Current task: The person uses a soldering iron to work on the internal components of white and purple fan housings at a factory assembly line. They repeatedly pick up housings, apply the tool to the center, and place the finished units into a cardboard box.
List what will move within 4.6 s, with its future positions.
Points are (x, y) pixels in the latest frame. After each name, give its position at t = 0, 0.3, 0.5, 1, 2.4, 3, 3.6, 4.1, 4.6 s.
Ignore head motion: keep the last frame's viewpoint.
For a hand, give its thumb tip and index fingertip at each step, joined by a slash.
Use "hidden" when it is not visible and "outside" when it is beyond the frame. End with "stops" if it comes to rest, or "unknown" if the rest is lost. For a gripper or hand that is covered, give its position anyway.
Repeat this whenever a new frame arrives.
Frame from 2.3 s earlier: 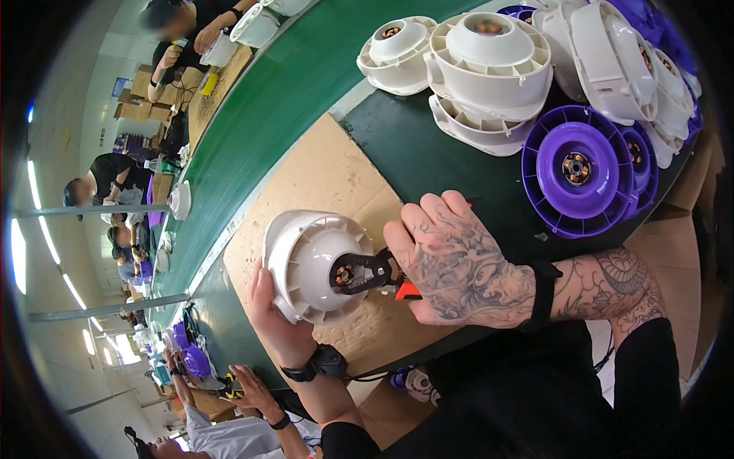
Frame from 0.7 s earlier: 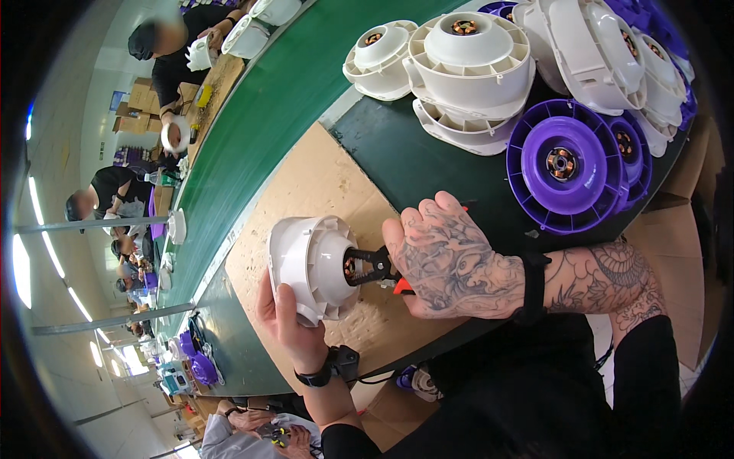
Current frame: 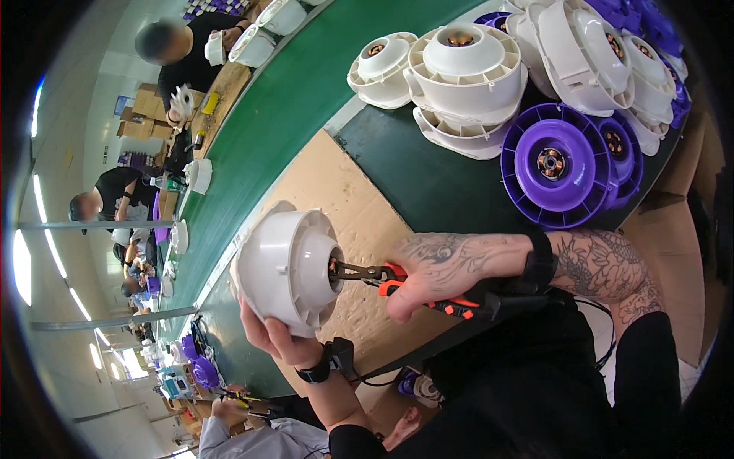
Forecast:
red and black pliers: (396, 279) (400, 277) (394, 300) (393, 289) (404, 280) (407, 292) (412, 294) (416, 293) (420, 289)
white fan housing: (287, 271) (303, 261) (279, 270) (277, 254) (282, 245) (282, 245) (224, 182) (224, 185) (212, 199)
small copper-wound motor stator: (334, 270) (344, 264) (326, 286) (324, 275) (337, 264) (349, 264) hidden hidden hidden
left hand: (265, 324)/(245, 288) (316, 291)/(259, 262) (300, 310)/(229, 299) (310, 298)/(237, 284) (261, 268)/(234, 253) (351, 275)/(347, 253) (271, 163)/(267, 159) (250, 183)/(238, 182) (407, 418)/(412, 413)
right hand: (398, 314)/(424, 294) (405, 296)/(416, 260) (384, 329)/(413, 315) (387, 322)/(420, 316) (406, 318)/(412, 288) (408, 331)/(418, 301) (408, 333)/(424, 302) (413, 333)/(420, 301) (428, 329)/(429, 296)

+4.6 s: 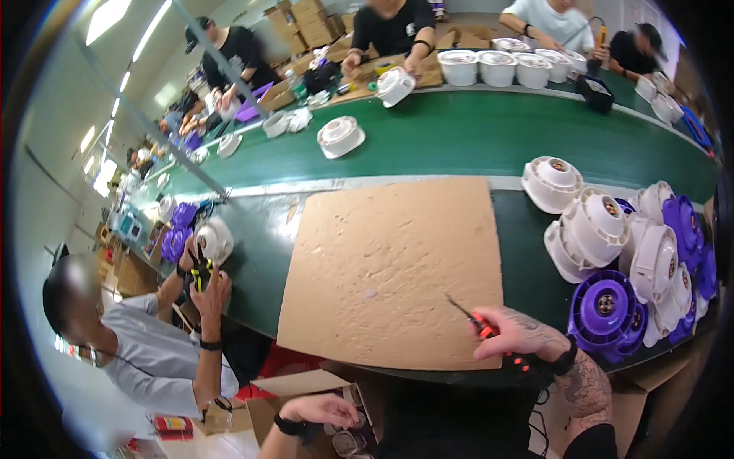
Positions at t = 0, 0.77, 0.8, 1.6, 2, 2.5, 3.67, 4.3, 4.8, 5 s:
red and black pliers: (484, 328) (500, 298) (503, 299) (476, 313) (481, 317) (481, 313) (491, 311) (497, 311) (502, 307) (501, 307)
white fan housing: hidden hidden hidden hidden (342, 400) (364, 359) (441, 249) (448, 230) (452, 238) (453, 239)
left hand: (350, 424)/(356, 423) (396, 422)/(398, 425) (396, 422)/(397, 424) (367, 392)/(354, 392) (356, 414)/(337, 402) (337, 401)/(335, 376) (417, 250)/(407, 212) (426, 261)/(411, 214) (432, 275)/(420, 229) (432, 275)/(422, 230)
right hand: (472, 357)/(482, 337) (511, 309)/(500, 302) (510, 310)/(500, 303) (474, 336)/(482, 328) (476, 341)/(482, 331) (469, 335)/(482, 327) (476, 333)/(486, 322) (489, 325)/(490, 333) (486, 316)/(497, 327) (484, 317)/(497, 327)

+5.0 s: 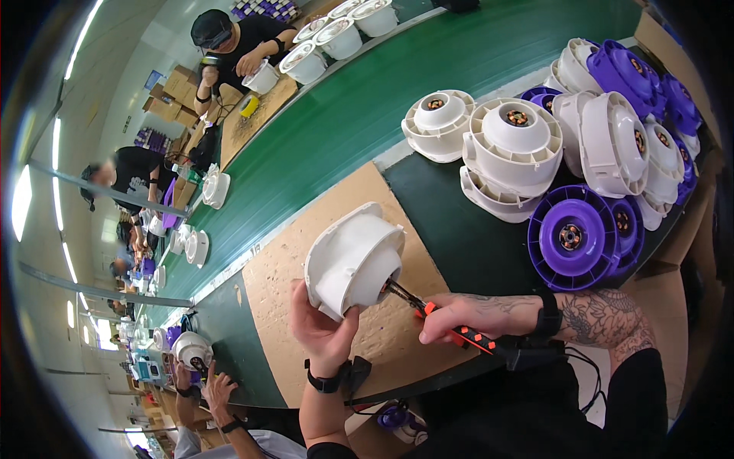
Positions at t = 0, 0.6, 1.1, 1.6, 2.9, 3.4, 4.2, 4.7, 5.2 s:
red and black pliers: (434, 312) (433, 323) (441, 323) (434, 328) (437, 323) (439, 330) (437, 323) (439, 330) (443, 342)
white fan housing: (354, 260) (351, 267) (349, 270) (350, 281) (354, 285) (343, 283) (344, 276) (340, 290) (339, 296)
left hand: (355, 307)/(317, 273) (367, 311)/(325, 272) (371, 315)/(308, 287) (363, 328)/(313, 291) (368, 334)/(300, 291) (356, 338)/(288, 302) (368, 337)/(292, 296) (361, 335)/(293, 308) (352, 337)/(295, 306)
right hand: (415, 336)/(441, 333) (418, 344)/(431, 337) (441, 336)/(429, 343) (429, 352)/(437, 317) (433, 344)/(448, 308) (430, 358)/(438, 330) (430, 343)/(444, 306) (431, 355)/(442, 357) (433, 369)/(434, 351)

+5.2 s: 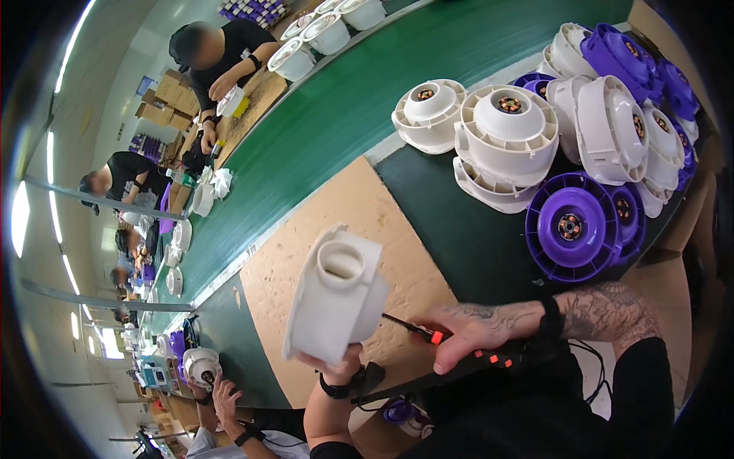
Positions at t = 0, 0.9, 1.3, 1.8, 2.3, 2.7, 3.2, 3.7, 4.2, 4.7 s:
red and black pliers: (442, 339) (440, 331) (440, 339) (434, 326) (436, 324) (435, 315) (422, 329) (438, 318) (434, 329) (438, 342)
white fan housing: (335, 295) (339, 284) (338, 301) (345, 288) (355, 279) (337, 266) (314, 281) (324, 279) (339, 268) (332, 275)
left hand: (350, 336)/(291, 307) (364, 338)/(266, 321) (366, 335)/(308, 304) (355, 331)/(292, 308) (373, 320)/(301, 292) (350, 314)/(277, 290) (342, 314)/(293, 295) (346, 327)/(287, 304) (328, 311)/(298, 281) (314, 289)/(297, 272)
right hand: (432, 367)/(433, 348) (426, 358)/(432, 324) (443, 367)/(436, 363) (427, 354)/(436, 324) (427, 344)/(445, 309) (425, 336)/(439, 343) (420, 345)/(429, 355) (427, 337)/(442, 343) (422, 354)/(446, 350) (425, 372)/(432, 353)

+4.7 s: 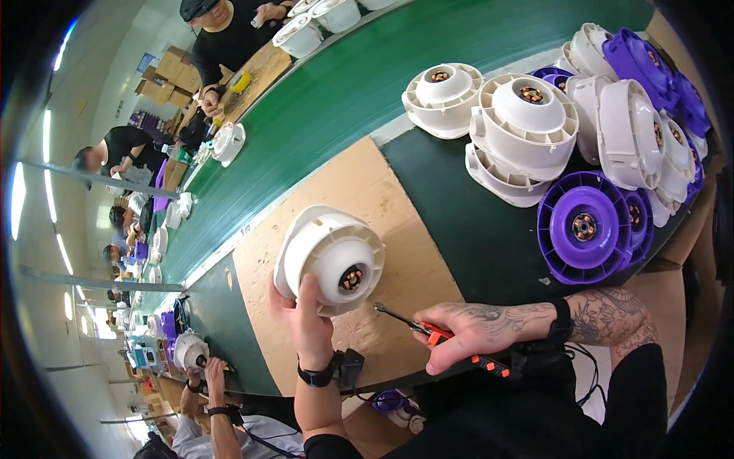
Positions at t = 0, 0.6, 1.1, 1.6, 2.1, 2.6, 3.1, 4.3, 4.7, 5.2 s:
red and black pliers: (439, 336) (432, 324) (429, 326) (426, 328) (429, 325) (431, 315) (433, 316) (438, 339) (435, 336) (432, 335)
white fan housing: (329, 260) (345, 266) (350, 272) (355, 272) (355, 270) (353, 250) (346, 258) (344, 322) (352, 317) (360, 314)
left hand: (310, 275)/(293, 255) (343, 270)/(321, 256) (354, 274)/(327, 264) (359, 274)/(331, 264) (364, 277)/(330, 268) (364, 301)/(283, 268) (354, 296)/(289, 278) (342, 286)/(332, 279) (365, 281)/(340, 267) (370, 287)/(341, 270)
right hand: (425, 369)/(432, 348) (417, 351)/(435, 351) (410, 344)/(431, 350) (406, 347)/(420, 351) (410, 345)/(425, 352) (418, 348)/(427, 324) (424, 340)/(438, 337) (438, 354)/(445, 317) (439, 353)/(451, 318) (444, 352)/(442, 315)

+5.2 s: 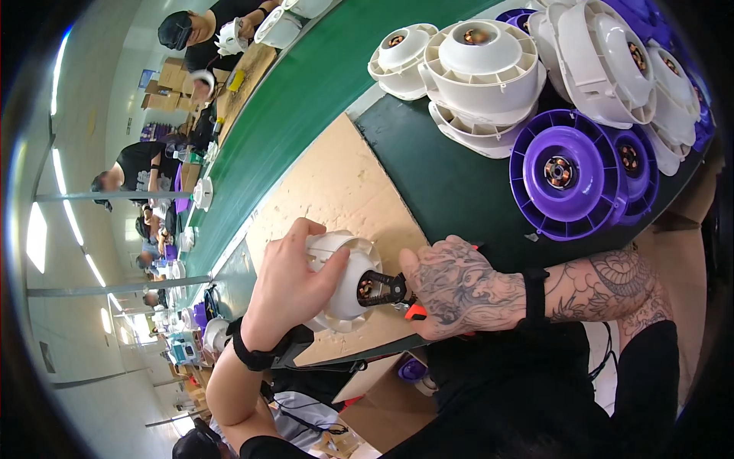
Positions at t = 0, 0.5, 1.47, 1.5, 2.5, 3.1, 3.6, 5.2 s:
red and black pliers: (415, 298) (416, 300) (412, 305) (414, 304) (404, 281) (420, 331) (409, 348) hidden
white fan housing: (339, 279) (342, 278) (338, 284) (340, 283) (306, 232) (331, 246) (430, 190) hidden
left hand: (344, 252)/(321, 238) (353, 251)/(327, 234) (351, 259)/(328, 235) (352, 262)/(330, 236) (313, 257)/(276, 228) (280, 231)/(295, 215) (410, 146)/(421, 145) unknown
right hand: (428, 316)/(426, 277) (427, 321)/(431, 282) (422, 324)/(424, 288) (422, 324)/(424, 288) (396, 309)/(421, 287) (433, 360)/(418, 333) (437, 374)/(422, 348) (436, 339)/(430, 332)

